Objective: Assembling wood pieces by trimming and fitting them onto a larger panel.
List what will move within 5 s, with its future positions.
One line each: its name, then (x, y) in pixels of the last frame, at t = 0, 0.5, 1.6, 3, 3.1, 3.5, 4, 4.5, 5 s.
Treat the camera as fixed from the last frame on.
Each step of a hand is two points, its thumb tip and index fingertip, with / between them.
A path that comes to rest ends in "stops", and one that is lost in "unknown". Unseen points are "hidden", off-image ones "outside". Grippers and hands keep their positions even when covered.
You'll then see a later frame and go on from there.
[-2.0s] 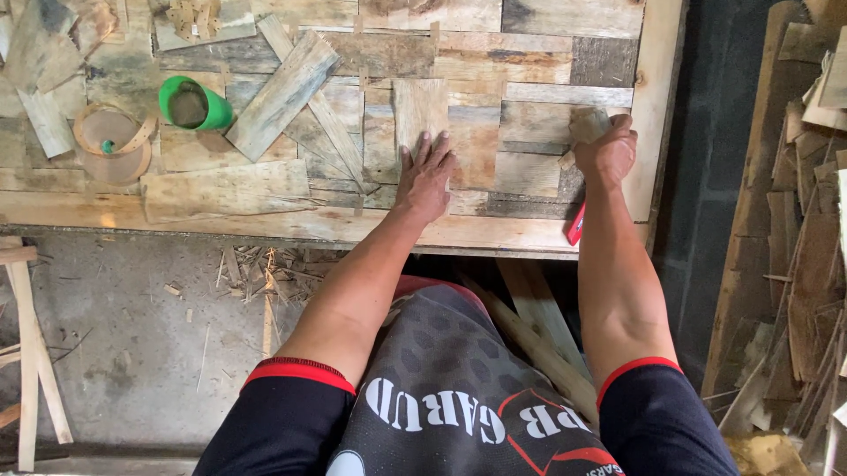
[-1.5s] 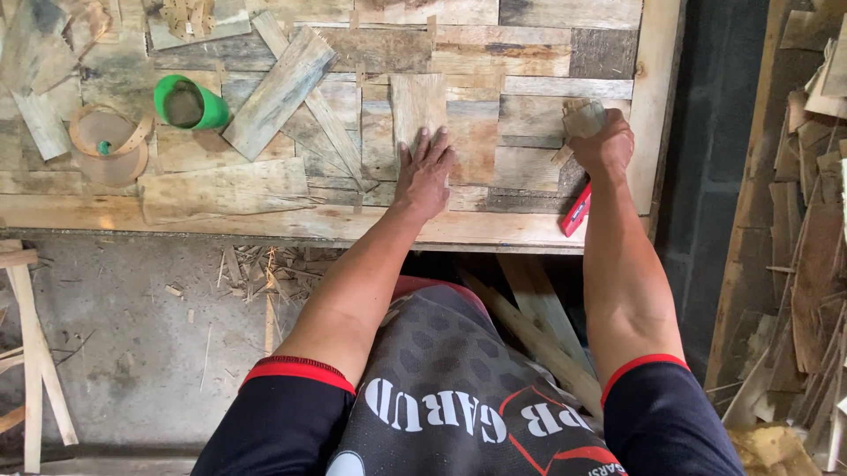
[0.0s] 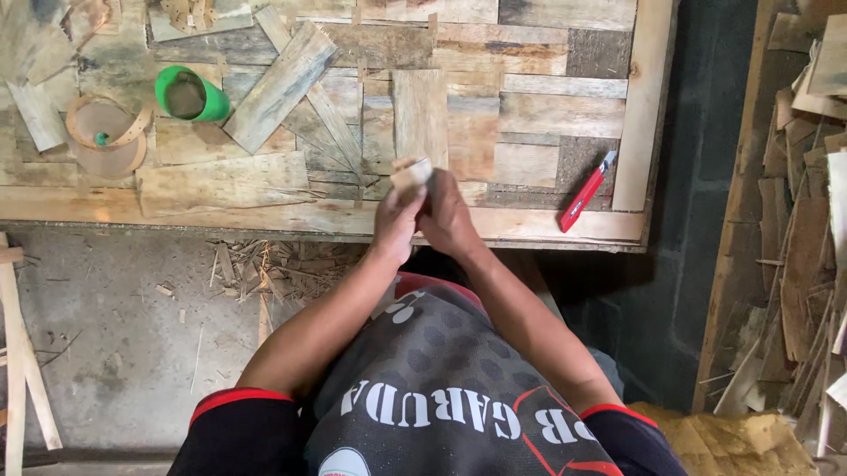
small wood veneer offcuts: (412, 176) (281, 282) hidden hidden hidden hidden hidden hidden hidden
pale rectangular veneer plank: (421, 122) (424, 144) (403, 110) (282, 110) (280, 107) (266, 114) stops
wide tan veneer sheet with grey stain: (453, 138) (453, 138) (453, 138) (470, 129) (508, 107) (514, 143) (434, 177) (363, 129) (373, 132)
red utility knife: (586, 193) (586, 193) (586, 193) (586, 193) (586, 193) (586, 193) (586, 193) (599, 202) (598, 206)
left hand: (423, 190)/(420, 178) (281, 277)/(274, 273) (366, 202)/(370, 200) (309, 170)/(295, 157) (308, 169)/(295, 155) (358, 185)/(346, 174) (373, 199)/(368, 185) (317, 190)/(306, 174) (325, 193)/(317, 178)
right hand: (419, 207)/(420, 183) (423, 204)/(455, 161) (430, 162)/(435, 154) (531, 130)/(528, 115) (576, 122)/(572, 108) (583, 156)/(584, 142) (551, 188)/(564, 169) (584, 211)/(613, 204) (584, 213)/(595, 209)

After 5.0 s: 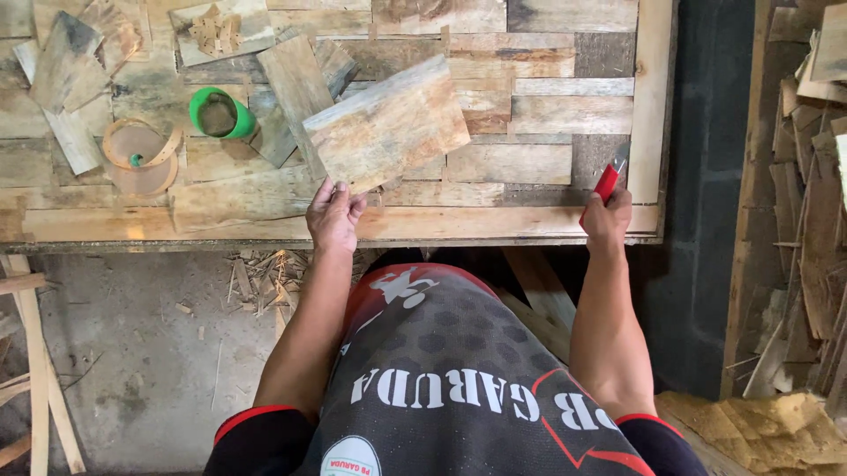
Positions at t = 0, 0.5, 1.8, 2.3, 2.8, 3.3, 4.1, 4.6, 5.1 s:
wide tan veneer sheet with grey stain: (386, 126) (468, 181) (472, 167) (468, 160) (445, 155) (449, 151) outside outside outside
red utility knife: (609, 180) (554, 201) (532, 181) (519, 163) (488, 143) (497, 131) outside outside outside
left hand: (344, 187)/(334, 174) (404, 203)/(399, 188) (404, 182)/(406, 166) (399, 183)/(400, 169) (384, 197)/(383, 184) (388, 194)/(386, 179) (448, 93)/(445, 67) (486, 57)/(468, 9) (488, 50)/outside
right hand: (594, 195)/(604, 190) (540, 201)/(539, 192) (534, 194)/(538, 181) (523, 187)/(529, 169) (502, 170)/(507, 146) (502, 169)/(507, 146) (590, 7)/outside outside outside

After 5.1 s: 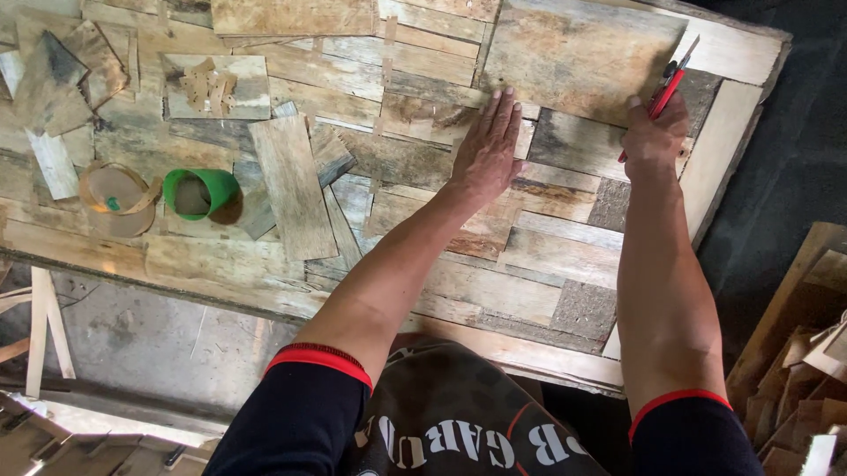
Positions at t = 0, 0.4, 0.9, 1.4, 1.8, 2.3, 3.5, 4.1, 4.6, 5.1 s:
wide tan veneer sheet with grey stain: (581, 61) (577, 59) (569, 60) (562, 62) (562, 62) (562, 62) (561, 61) (561, 55) (472, 168) (456, 214)
red utility knife: (668, 90) (663, 87) (660, 82) (613, 68) (535, 48) (526, 46) (557, 44) (581, 42) (508, 102) (494, 172)
left hand: (528, 167)/(515, 101) (525, 166)/(510, 99) (524, 168)/(506, 102) (519, 170)/(506, 104) (514, 171)/(507, 108) (514, 172)/(505, 106) (514, 180)/(504, 108) (527, 115)/(499, 103) (438, 130)/(446, 99) (438, 138)/(434, 114)
right hand: (632, 100)/(648, 91) (627, 97)/(643, 87) (634, 93)/(647, 82) (607, 75)/(622, 56) (552, 53)/(548, 43) (550, 53)/(536, 39) (531, 53)/(533, 38) (566, 54)/(558, 25) (552, 151)/(538, 92) (492, 200)/(505, 160)

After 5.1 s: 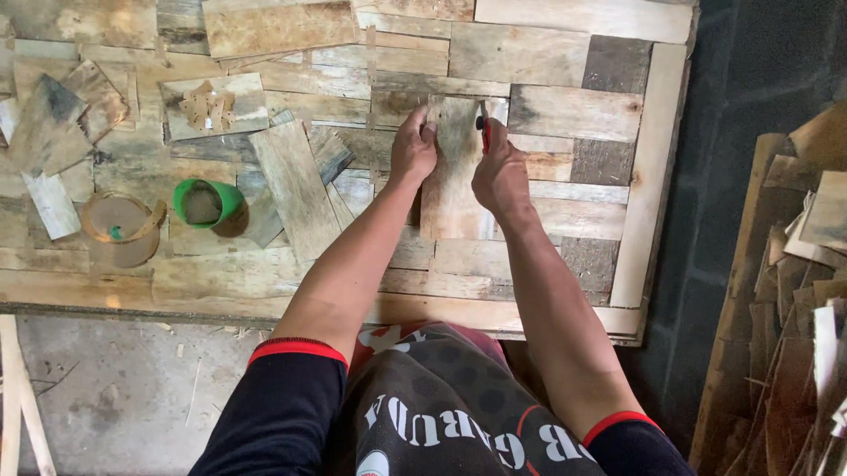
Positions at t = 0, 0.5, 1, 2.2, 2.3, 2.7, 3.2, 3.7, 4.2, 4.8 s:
red utility knife: (486, 132) (484, 135) (485, 138) (482, 157) (480, 161) (482, 166) (482, 184) (486, 193) (485, 205) (483, 221)
left hand: (432, 122)/(425, 105) (457, 236)/(453, 201) (456, 240)/(453, 206) (457, 235)/(456, 202) stops
right hand: (488, 157)/(492, 120) (485, 168)/(494, 129) (488, 167)/(489, 136) (501, 190)/(490, 159) (503, 193)/(490, 162) (494, 203)/(491, 166) (491, 220)/(487, 182) (490, 230)/(493, 192) (497, 243)/(493, 205) (489, 258)/(490, 220)

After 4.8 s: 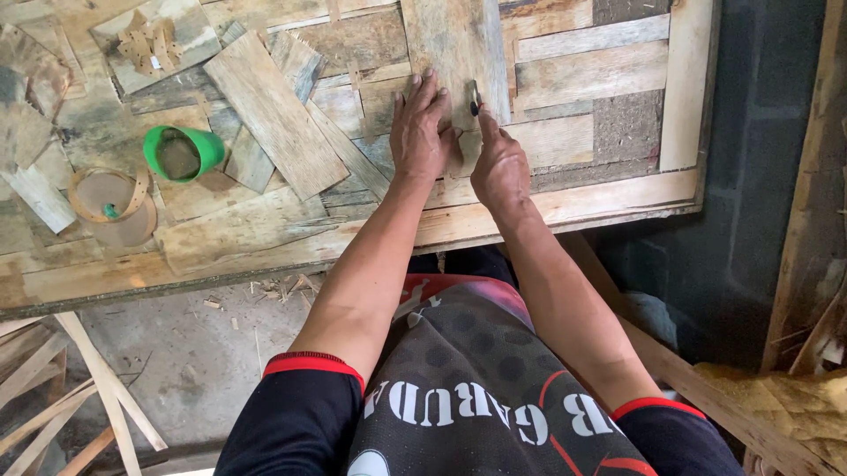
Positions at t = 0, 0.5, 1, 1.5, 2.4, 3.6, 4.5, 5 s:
red utility knife: (478, 110) (477, 127) (476, 135) (481, 153) outside outside (474, 99) (480, 144)
right hand: (491, 154)/(486, 107) (494, 175)/(486, 124) (489, 177)/(484, 132) (500, 191)/(490, 145) (478, 16)/outside (478, 20)/outside (495, 142)/(485, 98) (495, 184)/(487, 141)

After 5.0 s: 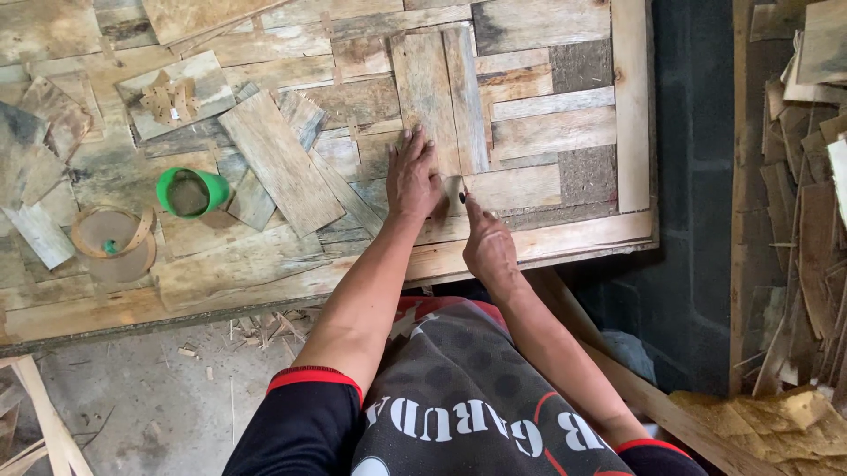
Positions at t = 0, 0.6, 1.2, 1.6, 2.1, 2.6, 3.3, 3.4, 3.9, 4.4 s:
wide tan veneer sheet with grey stain: (441, 103) (441, 103) (424, 98) (422, 103) (423, 103) (363, 98) (272, 151) (277, 149) (318, 162) (339, 175)
red utility knife: (466, 198) (470, 216) (468, 219) (468, 219) (468, 219) (468, 219) (469, 220) (470, 224) (437, 165) (439, 185)
narrow grey veneer strip: hidden hidden (471, 93) (469, 97) (463, 101) (480, 90) (370, 71) stops
left hand: (434, 177)/(431, 143) (412, 155)/(407, 142) (428, 148)/(410, 149) (428, 153)/(413, 154) (419, 152)/(406, 151) (378, 156)/(373, 152) (329, 181)/(320, 183) (335, 184)/(327, 185) (372, 187)/(365, 186) (383, 199)/(379, 196)
right hand: (482, 232)/(473, 195) (482, 217)/(491, 205) (468, 169)/(488, 153) (458, 164)/(486, 153) (459, 165)/(478, 155) (481, 151)/(479, 149) (476, 229)/(483, 210) (482, 232)/(481, 212) (442, 178)/(450, 159) (415, 197)/(410, 203)

